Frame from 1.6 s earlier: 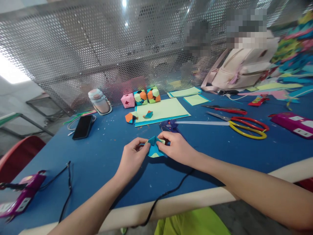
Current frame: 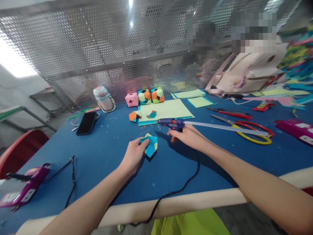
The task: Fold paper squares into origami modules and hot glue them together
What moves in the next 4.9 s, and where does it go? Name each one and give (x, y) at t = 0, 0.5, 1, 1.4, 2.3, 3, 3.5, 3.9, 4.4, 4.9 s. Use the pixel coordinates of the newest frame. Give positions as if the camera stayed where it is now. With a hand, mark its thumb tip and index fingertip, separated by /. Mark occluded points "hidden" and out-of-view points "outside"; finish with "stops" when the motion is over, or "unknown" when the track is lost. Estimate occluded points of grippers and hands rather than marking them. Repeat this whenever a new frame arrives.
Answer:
blue hot glue gun: (175, 124) (167, 140) stops
left hand: (152, 138)/(154, 143) (150, 139)/(151, 145) (149, 139)/(148, 148) (148, 139)/(147, 148) (148, 139)/(149, 147) (147, 139)/(147, 147) (147, 139)/(148, 148) stops
right hand: (171, 132)/(174, 139) (163, 146)/(170, 149) stops

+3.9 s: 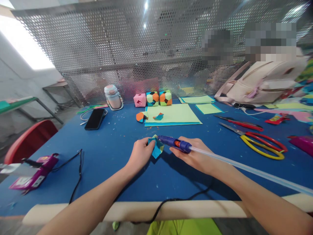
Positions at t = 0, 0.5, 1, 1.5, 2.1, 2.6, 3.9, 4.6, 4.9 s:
light green and blue origami module: (157, 148) (157, 147) (158, 148) (158, 147) (157, 145) (157, 146) (163, 153) (163, 155) (164, 156)
blue hot glue gun: (177, 144) (178, 141) (177, 143) (178, 142) (183, 129) (179, 133) stops
left hand: (155, 141)/(153, 149) (154, 140)/(154, 149) (155, 141)/(153, 150) (155, 141)/(154, 149) (154, 140)/(154, 147) (155, 140)/(154, 148) (161, 144)/(162, 146) (161, 145)/(163, 147) (162, 146)/(164, 148)
right hand: (171, 148)/(178, 152) (172, 147)/(179, 151) (172, 149)/(180, 153) (173, 148)/(180, 152) (176, 133)/(176, 136) (186, 142)/(200, 150) (165, 145)/(164, 146) (169, 147)/(164, 149) (166, 147)/(165, 148)

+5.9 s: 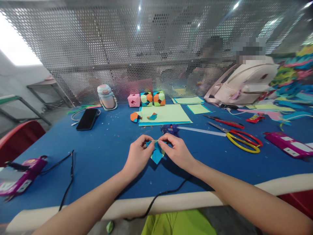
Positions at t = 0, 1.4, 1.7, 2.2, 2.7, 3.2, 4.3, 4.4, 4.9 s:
light green and blue origami module: (157, 153) (152, 144) (153, 147) (140, 137) (139, 131) (137, 130) (145, 113) (146, 112) (143, 114)
teal origami module with orange folds: (153, 116) (153, 116) (153, 116) (153, 116) (153, 116) (153, 116) (154, 109) (156, 108) (154, 112)
left hand: (154, 142)/(154, 144) (150, 143)/(153, 141) (153, 145)/(154, 151) (142, 136)/(141, 135) (135, 130)/(136, 128) (132, 128)/(138, 127) (146, 112)/(144, 109) (148, 113)/(145, 108) (146, 116)/(142, 110)
right hand: (159, 142)/(158, 145) (157, 144)/(158, 150) (159, 143)/(162, 150) (164, 151)/(163, 153) unknown

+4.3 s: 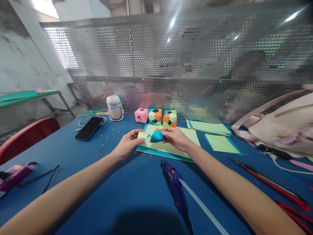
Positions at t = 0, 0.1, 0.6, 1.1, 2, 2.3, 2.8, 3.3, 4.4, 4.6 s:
light green and blue origami module: (144, 138) (146, 137) (143, 139) (142, 138) (145, 140) (145, 140) (146, 140) (146, 142) (150, 141) (151, 140)
left hand: (145, 138)/(145, 132) (147, 140)/(147, 131) (146, 142)/(143, 132) (145, 142)/(143, 133) (147, 145)/(146, 132) (148, 146)/(147, 133) (149, 147)/(149, 134) (150, 149)/(149, 134) (138, 140)/(141, 130) (140, 139)/(142, 130)
right hand: (161, 132)/(160, 132) (163, 129)/(162, 129) (160, 134)/(160, 134) (159, 135)/(160, 133) (156, 136)/(154, 136) (155, 137)/(154, 137) (153, 142)/(153, 136) (154, 143)/(152, 137) (158, 144)/(155, 136) (158, 142)/(156, 134)

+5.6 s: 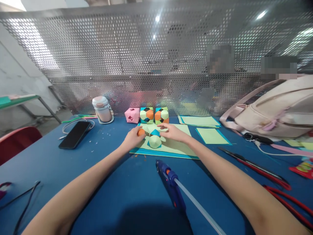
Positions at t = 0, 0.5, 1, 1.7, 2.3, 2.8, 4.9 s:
blue hot glue gun: (170, 178) (170, 178) (170, 178) (170, 178) (167, 178) (109, 155) (100, 158)
left hand: (145, 134)/(144, 127) (141, 137)/(142, 128) (139, 136)/(140, 127) (136, 124)/(140, 115) (67, 227)/(87, 209) unknown
right hand: (160, 136)/(156, 127) (160, 144)/(152, 129) unknown

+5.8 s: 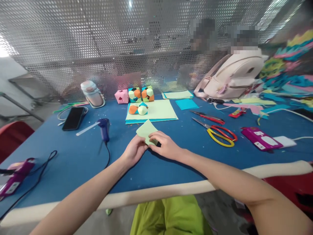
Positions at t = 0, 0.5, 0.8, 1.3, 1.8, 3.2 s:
light green paper square: (147, 131) (145, 131) (144, 130) (146, 133) (148, 139) (146, 138)
left hand: (147, 138)/(149, 130) (145, 134)/(149, 130) (138, 130)/(148, 129) (151, 141)/(150, 132) (154, 144)/(152, 136) (150, 137)/(151, 131)
right hand: (150, 145)/(150, 143) (152, 144)/(150, 143) (153, 144)/(150, 142) (151, 142)/(151, 141) (154, 141)/(155, 144) (153, 143)/(157, 144)

